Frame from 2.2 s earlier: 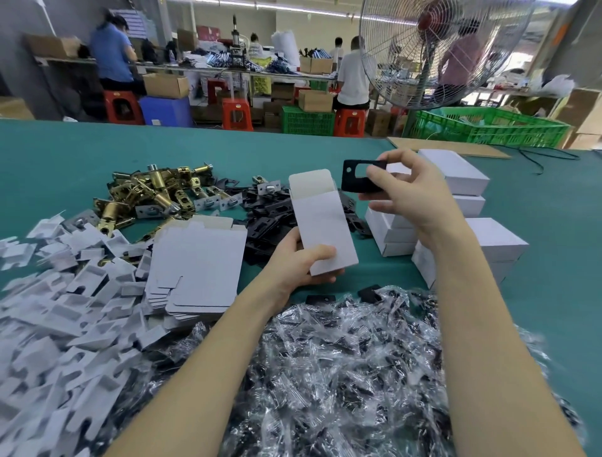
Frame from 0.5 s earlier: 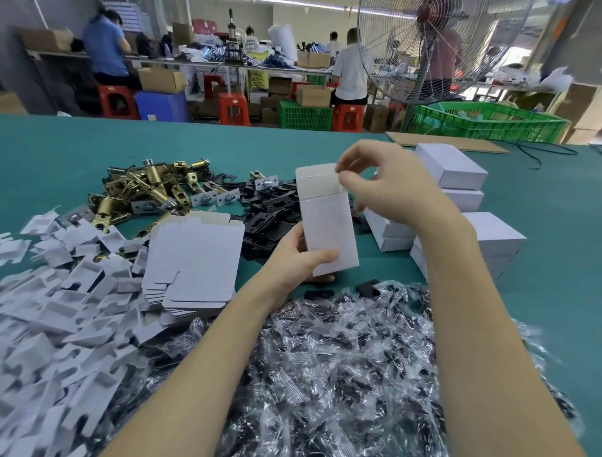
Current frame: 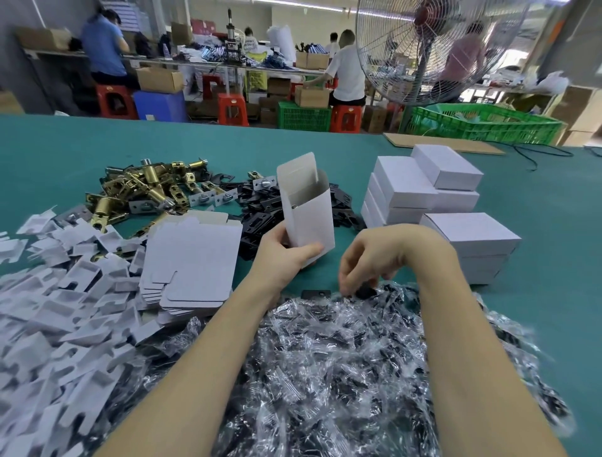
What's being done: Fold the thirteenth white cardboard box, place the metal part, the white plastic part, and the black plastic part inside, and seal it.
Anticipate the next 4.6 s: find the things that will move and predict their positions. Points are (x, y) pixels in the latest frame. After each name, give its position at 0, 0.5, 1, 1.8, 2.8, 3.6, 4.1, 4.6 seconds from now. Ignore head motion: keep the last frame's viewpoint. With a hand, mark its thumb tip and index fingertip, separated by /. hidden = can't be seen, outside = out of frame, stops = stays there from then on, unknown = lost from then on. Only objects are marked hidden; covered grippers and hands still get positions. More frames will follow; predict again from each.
white cardboard box: (308, 209) (321, 209) (323, 214) (317, 213) (322, 211) (329, 222) (323, 225) (329, 229)
small clear bag of screws: hidden hidden (345, 300) (327, 204) hidden hidden hidden hidden
left hand: (325, 246)/(314, 227) (321, 248)/(312, 228) (314, 237)/(303, 231) (317, 243)/(308, 226) (323, 246)/(319, 224) (334, 258)/(333, 238) (310, 208)/(322, 212) (308, 201)/(314, 176)
right hand: (339, 295)/(344, 289) (336, 295)/(339, 287) (339, 294)/(340, 281) (337, 195)/(330, 191) (371, 153)/(360, 160) (341, 202)/(325, 216) (333, 204)/(323, 220) (337, 204)/(327, 225)

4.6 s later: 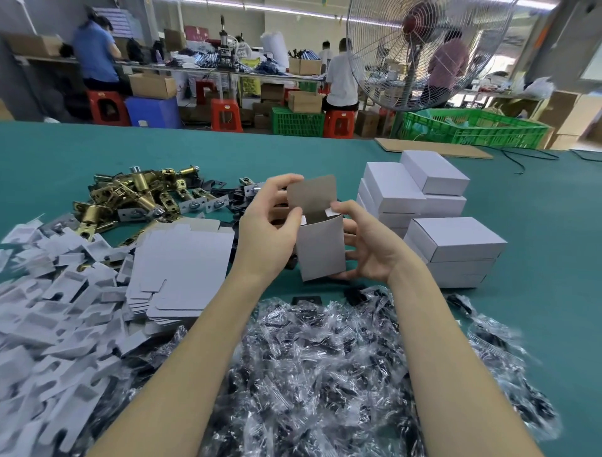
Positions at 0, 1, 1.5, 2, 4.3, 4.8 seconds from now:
white cardboard box: (319, 236) (321, 247) (322, 248) (318, 244) (467, 220) (467, 220)
left hand: (297, 208)/(302, 183) (309, 217)/(322, 204) (322, 225)/(319, 208) (307, 220)/(314, 202) (326, 246)/(316, 255) unknown
right hand: (326, 210)/(318, 231) (339, 202)/(312, 236) (333, 208)/(312, 232) (321, 214)/(310, 222) (341, 231)/(335, 232) (235, 251)/(211, 252)

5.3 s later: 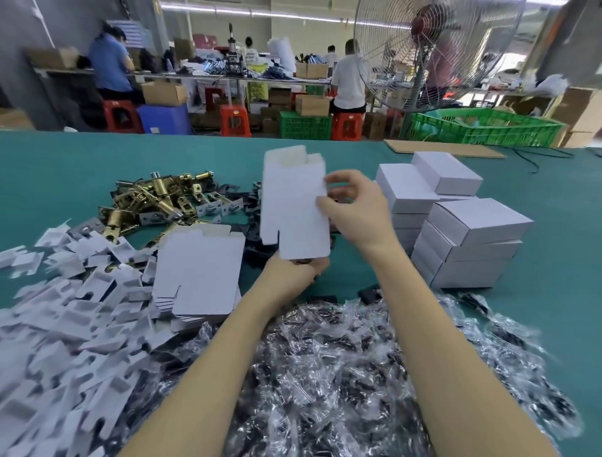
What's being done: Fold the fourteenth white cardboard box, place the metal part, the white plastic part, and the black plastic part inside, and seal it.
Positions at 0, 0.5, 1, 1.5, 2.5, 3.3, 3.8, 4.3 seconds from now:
white cardboard box: (296, 203) (314, 201) (313, 202) (319, 205) (317, 225) (323, 230) (323, 238) (321, 239)
left hand: (328, 258)/(320, 254) (351, 234)/(279, 188) (344, 241)/(283, 202) (345, 249)/(296, 205) (311, 217)/(297, 193) (301, 191)/(295, 177) (309, 184)/(300, 192) (300, 191)/(308, 183)
right hand: (321, 198)/(321, 180) (333, 231)/(318, 213) (338, 189)/(318, 180) (326, 203)/(333, 197) (327, 201)/(345, 159) (332, 204)/(332, 192) (329, 204)/(327, 192) (322, 201)/(333, 189)

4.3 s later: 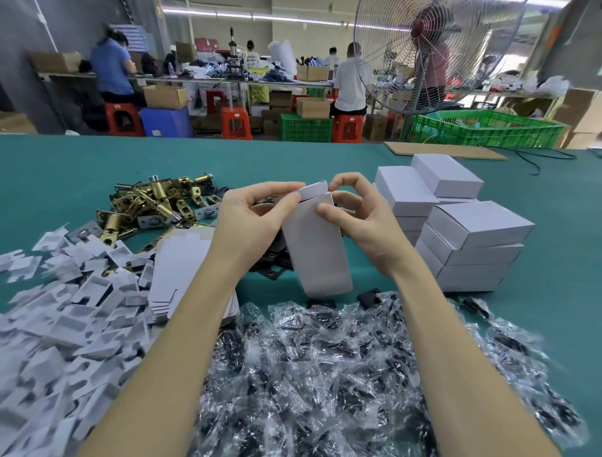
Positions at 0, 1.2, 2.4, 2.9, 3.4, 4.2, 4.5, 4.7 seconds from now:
white cardboard box: (318, 243) (336, 251) (342, 251) (348, 243) (345, 249) (321, 230) (317, 257) (313, 223)
left hand: (297, 195)/(305, 187) (305, 200)/(309, 190) (306, 192)/(301, 201) (315, 198)/(321, 180) (304, 205)/(310, 199) (315, 239)/(311, 241) (312, 242)/(314, 245) (298, 235)/(308, 242)
right hand: (319, 204)/(330, 192) (318, 202)/(310, 193) (310, 207)/(303, 189) (328, 183)/(317, 174) (336, 190)/(321, 185) (332, 218)/(341, 204) (260, 192)/(249, 193) (234, 215)/(216, 194)

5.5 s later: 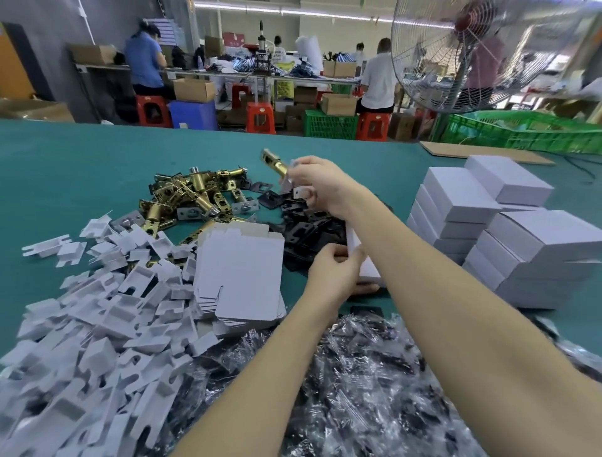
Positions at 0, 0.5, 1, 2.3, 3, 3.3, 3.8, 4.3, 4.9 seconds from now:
white cardboard box: (362, 256) (380, 236) (382, 235) (371, 220) (362, 218) (364, 224) (368, 234) (372, 245) (379, 233)
brass metal latch: (280, 170) (413, 176) (403, 185) hidden hidden hidden hidden hidden hidden
white plastic part: hidden hidden hidden hidden hidden hidden hidden (302, 201) (392, 208)
left hand: (366, 244)/(359, 253) (373, 248)/(366, 238) (379, 258)/(373, 239) (377, 260)/(373, 229) (370, 254)/(367, 237) unknown
right hand: (291, 175)/(290, 171) (394, 186)/(397, 168) (401, 189)/(394, 172) (395, 167)/(386, 164) (359, 257)/(370, 266) (235, 250)/(226, 257) (183, 263)/(169, 267) (318, 183)/(315, 176) (405, 197)/(388, 203)

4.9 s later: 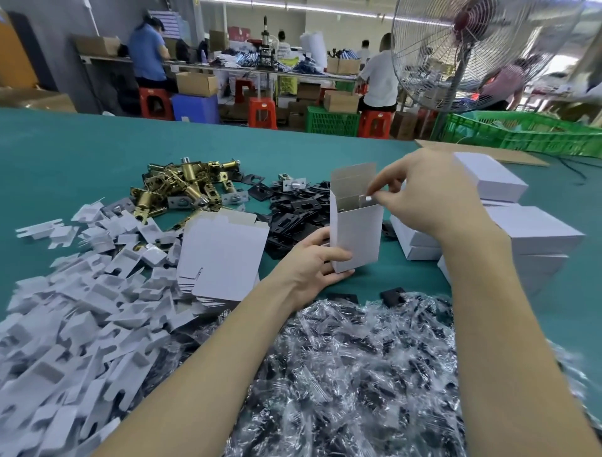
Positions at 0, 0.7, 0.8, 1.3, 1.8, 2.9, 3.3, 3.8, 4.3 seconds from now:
white cardboard box: (357, 224) (338, 213) (339, 213) (340, 213) (340, 212) (379, 237) (381, 242) (381, 245) (377, 248)
black plastic plate: (392, 297) (392, 297) (392, 297) (385, 270) (394, 243) (402, 183) (390, 202) hidden hidden
left hand: (353, 262)/(354, 234) (344, 243)/(341, 228) (343, 242)/(340, 228) (344, 243)/(341, 229) (344, 243)/(342, 227) (373, 262)/(371, 242) (374, 266)/(372, 240) (375, 266)/(374, 244) (371, 272)/(373, 244)
right hand: (380, 189)/(364, 194) (397, 299)/(392, 285) (400, 302)/(401, 287) (384, 279)/(399, 267) (387, 239)/(398, 245) (415, 174)/(408, 155) (397, 193)/(378, 190) (398, 202)/(376, 210) (405, 229)/(399, 241)

